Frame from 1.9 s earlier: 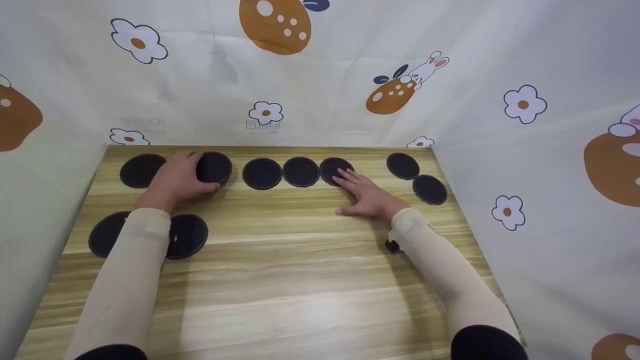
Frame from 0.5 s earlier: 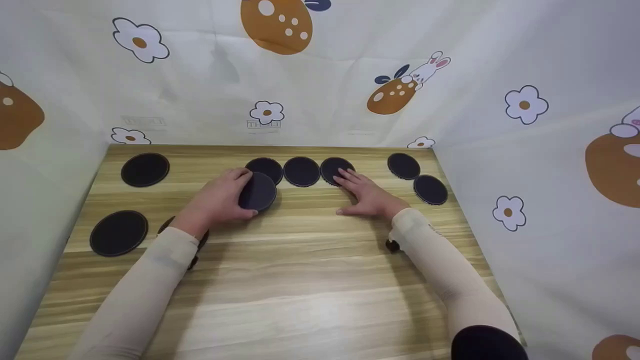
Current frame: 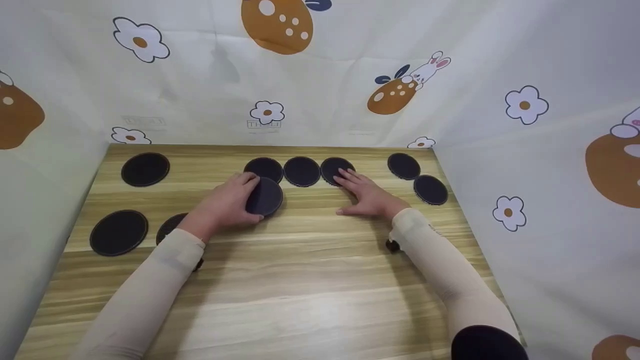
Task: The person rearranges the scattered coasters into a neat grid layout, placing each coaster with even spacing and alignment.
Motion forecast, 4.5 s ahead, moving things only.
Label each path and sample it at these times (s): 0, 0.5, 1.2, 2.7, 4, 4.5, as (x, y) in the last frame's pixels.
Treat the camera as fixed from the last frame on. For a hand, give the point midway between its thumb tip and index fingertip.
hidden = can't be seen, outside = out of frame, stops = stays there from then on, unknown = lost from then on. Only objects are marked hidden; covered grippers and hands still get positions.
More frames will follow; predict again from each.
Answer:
left hand: (257, 200) (260, 205) (260, 209) (261, 211) (202, 218) (188, 230)

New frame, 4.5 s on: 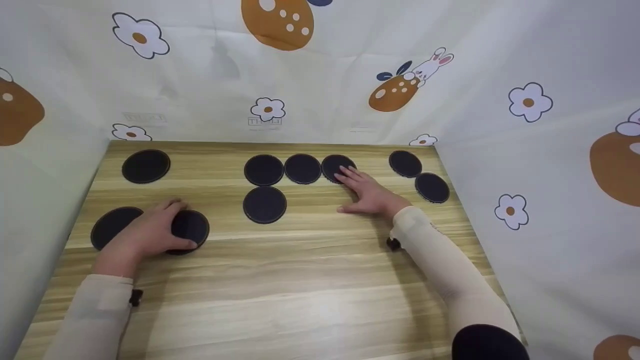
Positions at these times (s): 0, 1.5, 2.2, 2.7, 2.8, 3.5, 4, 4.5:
round black coaster: (185, 231) (188, 226) (222, 208) (246, 203) (251, 202) (287, 198) (304, 197) (308, 199)
left hand: (189, 227) (190, 228) (220, 210) (245, 206) (249, 205) (286, 200) (303, 200) (308, 202)

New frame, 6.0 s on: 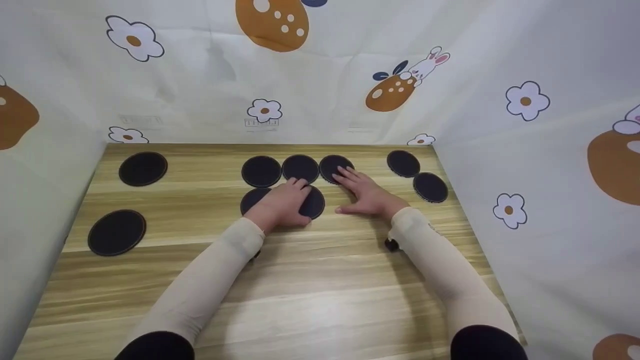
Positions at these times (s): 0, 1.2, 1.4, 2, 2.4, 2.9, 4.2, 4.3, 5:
left hand: (307, 207) (304, 204) (297, 200) (288, 193) (293, 193) (272, 195) unknown
right hand: (331, 196) (331, 196) (331, 195) (333, 192) (339, 186) (346, 202) (426, 179) (425, 181) (420, 187)

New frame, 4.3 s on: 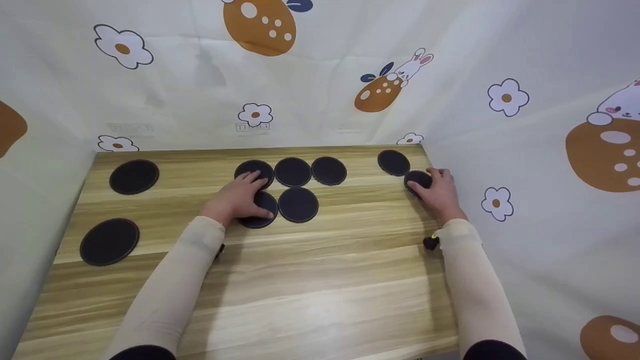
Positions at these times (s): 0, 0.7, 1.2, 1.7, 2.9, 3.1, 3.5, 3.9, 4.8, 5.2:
round black coaster: (421, 184) (420, 185) (415, 186) (394, 188) (341, 200) stops
right hand: (415, 178) (411, 185) (406, 186) (385, 190) (332, 204) (330, 204) (328, 204) (326, 204) (326, 205) (344, 185)

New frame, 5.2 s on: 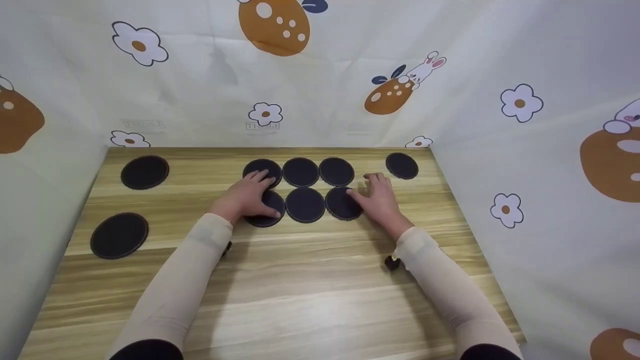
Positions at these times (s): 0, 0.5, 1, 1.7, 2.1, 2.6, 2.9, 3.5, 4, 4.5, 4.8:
round black coaster: (402, 166) (402, 166) (402, 166) (400, 166) (393, 169) (379, 183) (369, 190) (356, 207) (350, 227) (351, 237) (353, 238)
right hand: (352, 187) (396, 163) (394, 164) (393, 171) (387, 173) (372, 189) (362, 197) (350, 216) (345, 236) (345, 247) (348, 249)

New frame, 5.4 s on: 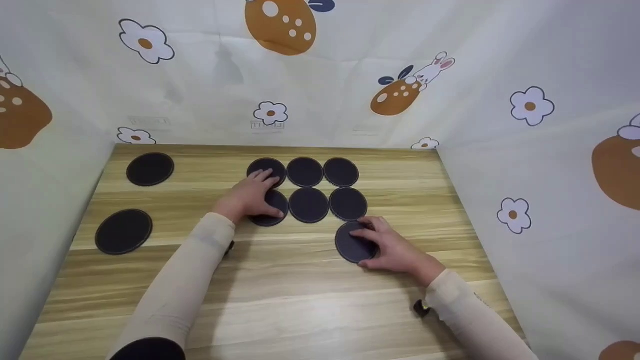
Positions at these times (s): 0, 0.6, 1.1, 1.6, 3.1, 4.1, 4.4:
right hand: (351, 253) (351, 253) (350, 250) (344, 238) (334, 230) (334, 230) unknown

